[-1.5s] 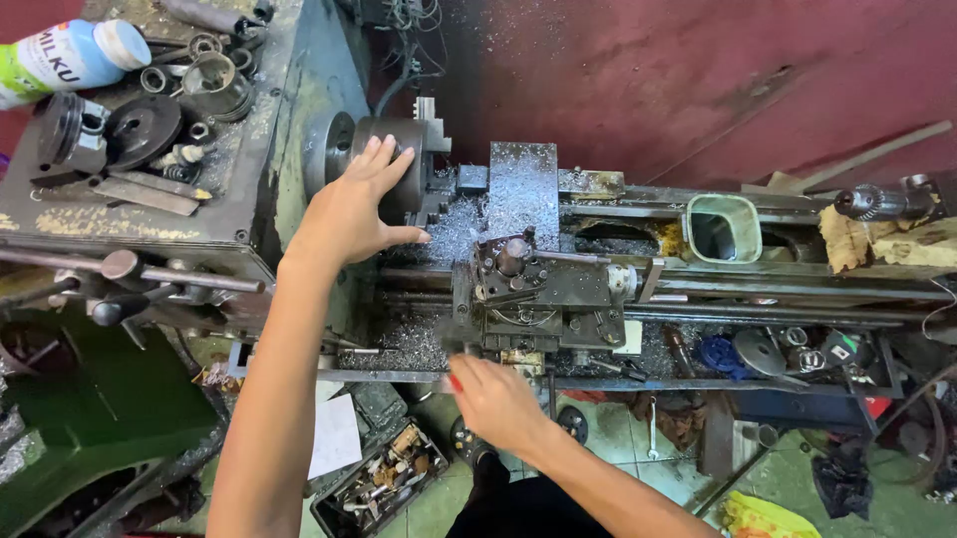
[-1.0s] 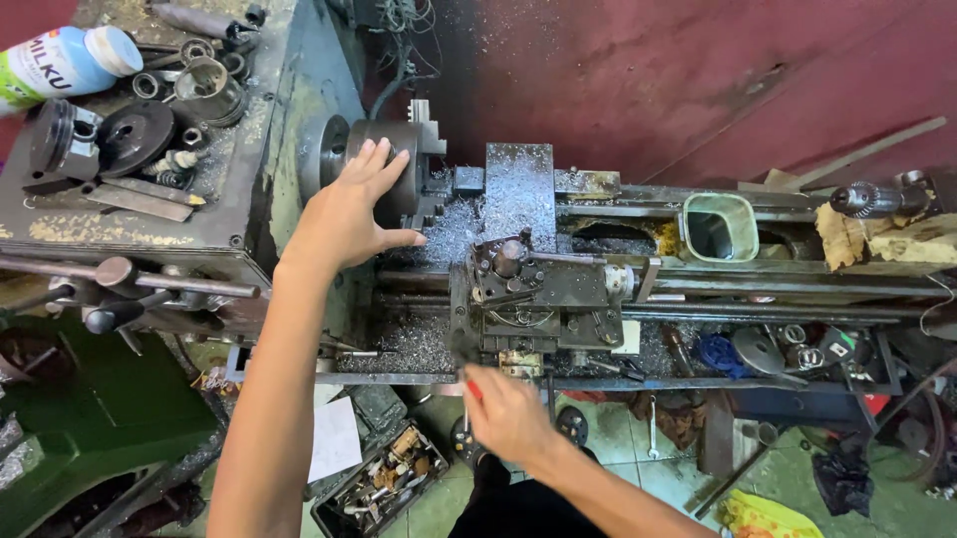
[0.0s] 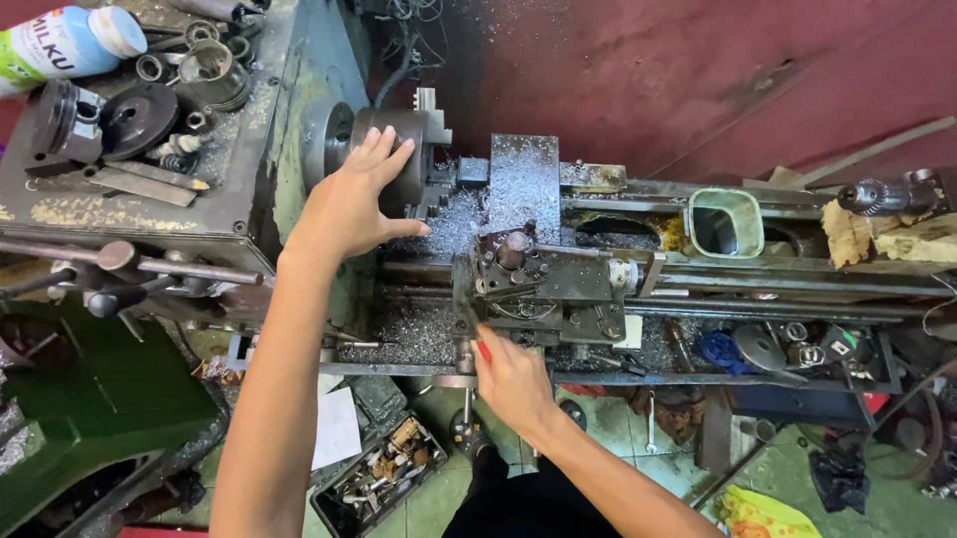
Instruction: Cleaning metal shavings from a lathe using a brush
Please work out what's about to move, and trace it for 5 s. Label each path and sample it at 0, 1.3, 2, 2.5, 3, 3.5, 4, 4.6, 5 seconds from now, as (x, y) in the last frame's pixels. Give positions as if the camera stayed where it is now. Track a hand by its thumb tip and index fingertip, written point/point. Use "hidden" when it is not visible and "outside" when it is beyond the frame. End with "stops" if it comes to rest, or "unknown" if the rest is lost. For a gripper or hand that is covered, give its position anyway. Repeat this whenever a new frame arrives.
red-handled paintbrush: (476, 332) (456, 372) (467, 368) (478, 365) (600, 274) (617, 238) (649, 227) (656, 227) (672, 226)
left hand: (423, 236)/(409, 145) (423, 236)/(406, 143) (425, 236)/(406, 144) (425, 236)/(408, 144) (426, 238)/(412, 145) (427, 238)/(414, 147) (429, 237)/(415, 144) (580, 273)/(567, 254) (580, 261)/(560, 252)
right hand: (470, 350)/(472, 333) (452, 387)/(448, 371) (471, 378)/(461, 362) (486, 379)/(474, 362) (638, 271)/(628, 269) (648, 232)/(638, 230) (679, 223)/(667, 222) (695, 218)/(681, 220) (689, 218)/(683, 216)

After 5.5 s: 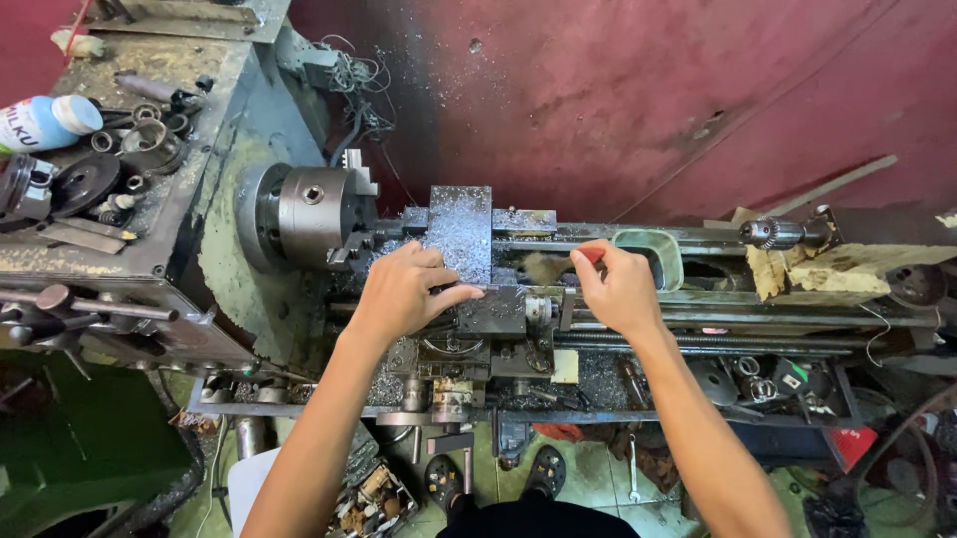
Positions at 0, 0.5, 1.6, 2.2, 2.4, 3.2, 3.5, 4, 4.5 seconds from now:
red-handled paintbrush: (567, 263) (554, 266) (557, 254) (509, 258) (508, 261) (498, 238) (507, 263) (504, 247) (493, 230)
right hand: (577, 257)/(573, 256) (569, 260)/(563, 257) (575, 247)/(569, 246) (525, 244)/(522, 249) (504, 247)/(504, 261) (514, 221)/(509, 233) (507, 247)/(506, 261) (520, 219)/(516, 237) (508, 213)/(506, 224)

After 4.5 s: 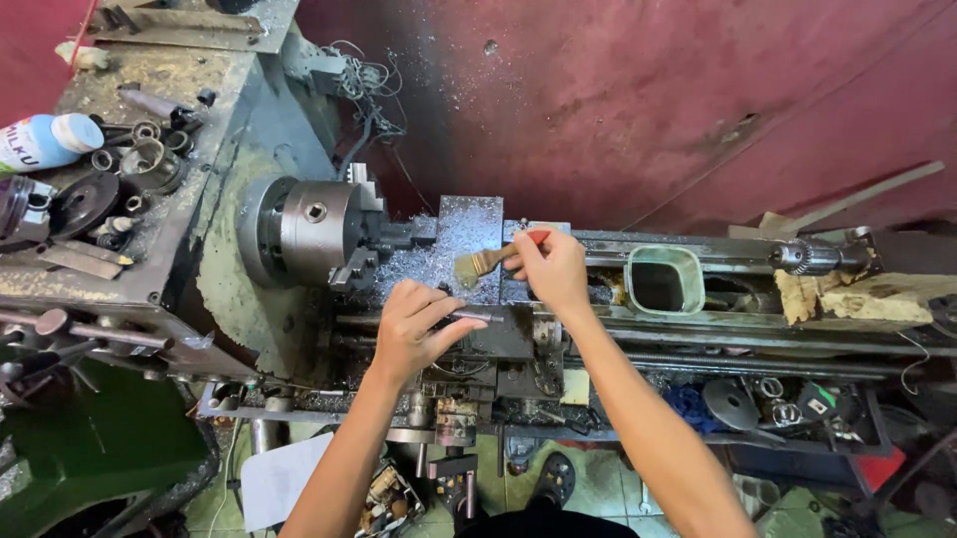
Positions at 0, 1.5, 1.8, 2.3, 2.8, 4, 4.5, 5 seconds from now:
red-handled paintbrush: (499, 254) (588, 198) (585, 210) (589, 215) (622, 219) (604, 202) (589, 229) (555, 223)
right hand: (516, 237)/(514, 248) (608, 182)/(604, 186) (596, 193)/(594, 198) (600, 201)/(595, 203) (629, 201)/(630, 209) (616, 180)/(621, 195) (595, 217)/(595, 224) (545, 227)/(545, 226)

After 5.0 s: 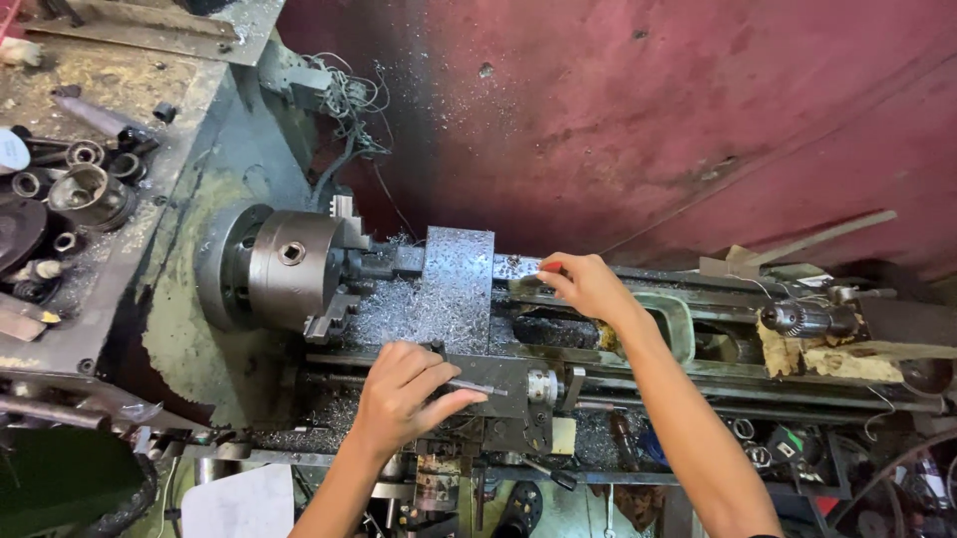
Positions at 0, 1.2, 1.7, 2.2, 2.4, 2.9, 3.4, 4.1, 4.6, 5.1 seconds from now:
red-handled paintbrush: (550, 272) (566, 276) (559, 282) (583, 277) (577, 279) (609, 252) (607, 258) (600, 273) (576, 263) (554, 265)
right hand: (540, 276)/(539, 273) (570, 281)/(566, 276) (558, 281)/(557, 281) (589, 275)/(588, 275) (582, 275)/(579, 278) (614, 247)/(613, 249) (612, 249)/(617, 254) (603, 260)/(608, 266) (586, 248)/(588, 258) (566, 249)/(567, 260)

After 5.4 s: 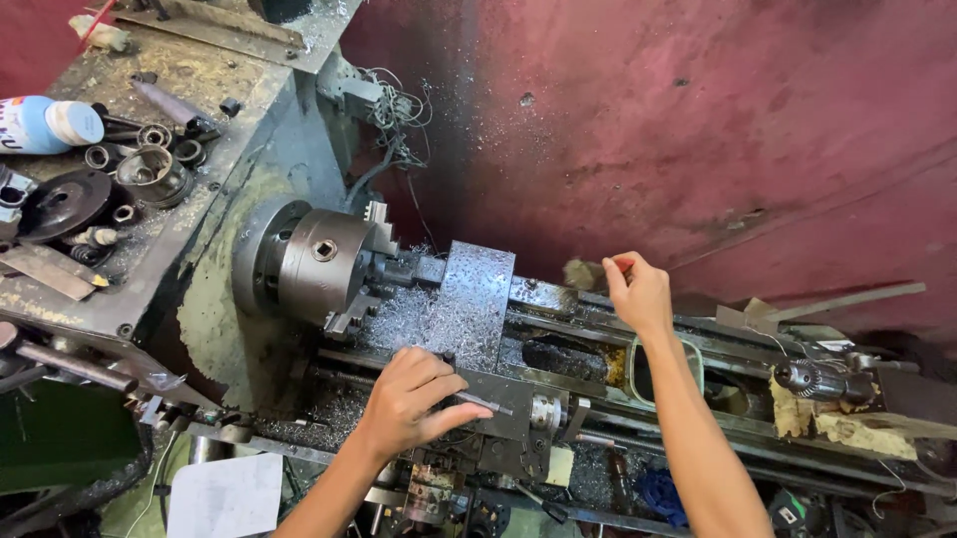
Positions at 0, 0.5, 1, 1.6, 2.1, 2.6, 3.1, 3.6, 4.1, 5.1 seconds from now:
red-handled paintbrush: (598, 271) (591, 270) (567, 287) (573, 286) (566, 287) (569, 285) (605, 282) (610, 289) (587, 287) (553, 269)
right hand: (607, 262)/(611, 269) (600, 262)/(603, 268) (580, 275)/(581, 283) (587, 271)/(588, 282) (577, 275)/(577, 285) (583, 272)/(583, 283) (617, 269)/(621, 276) (616, 275)/(623, 286) (597, 268)/(600, 280) (558, 250)/(567, 265)

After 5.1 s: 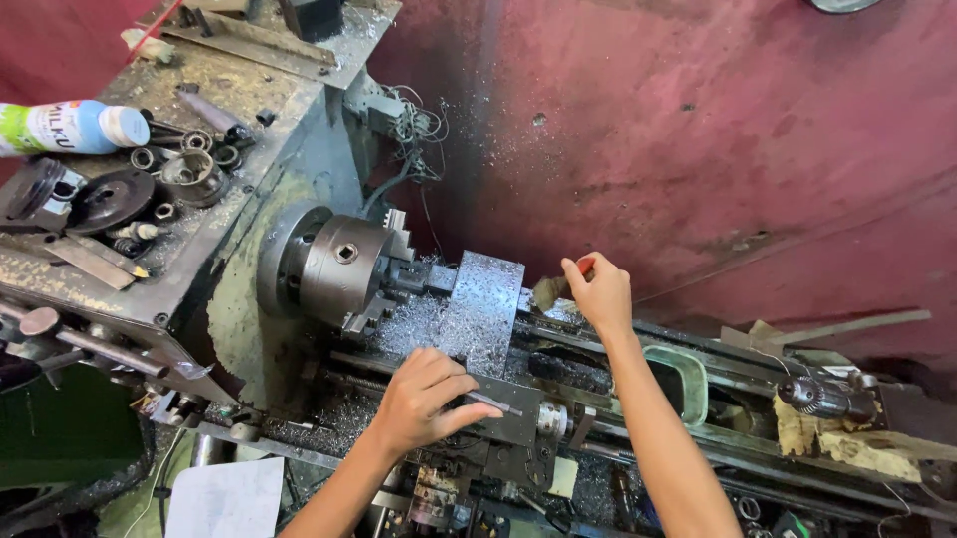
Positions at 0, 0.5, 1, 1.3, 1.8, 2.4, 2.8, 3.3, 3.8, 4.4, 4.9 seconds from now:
red-handled paintbrush: (562, 279) (550, 284) (555, 284) (550, 272) (549, 281) (549, 284) (564, 267) (606, 289) (605, 287) (617, 296) (617, 308)
right hand: (567, 261)/(576, 276) (554, 267)/(556, 284) (564, 263)/(563, 281) (558, 254)/(555, 270) (559, 261)/(556, 279) (556, 265)/(558, 284) (575, 251)/(572, 264) (615, 271)/(614, 285) (610, 270)/(610, 282) (623, 283)/(623, 291) (628, 295)/(627, 305)

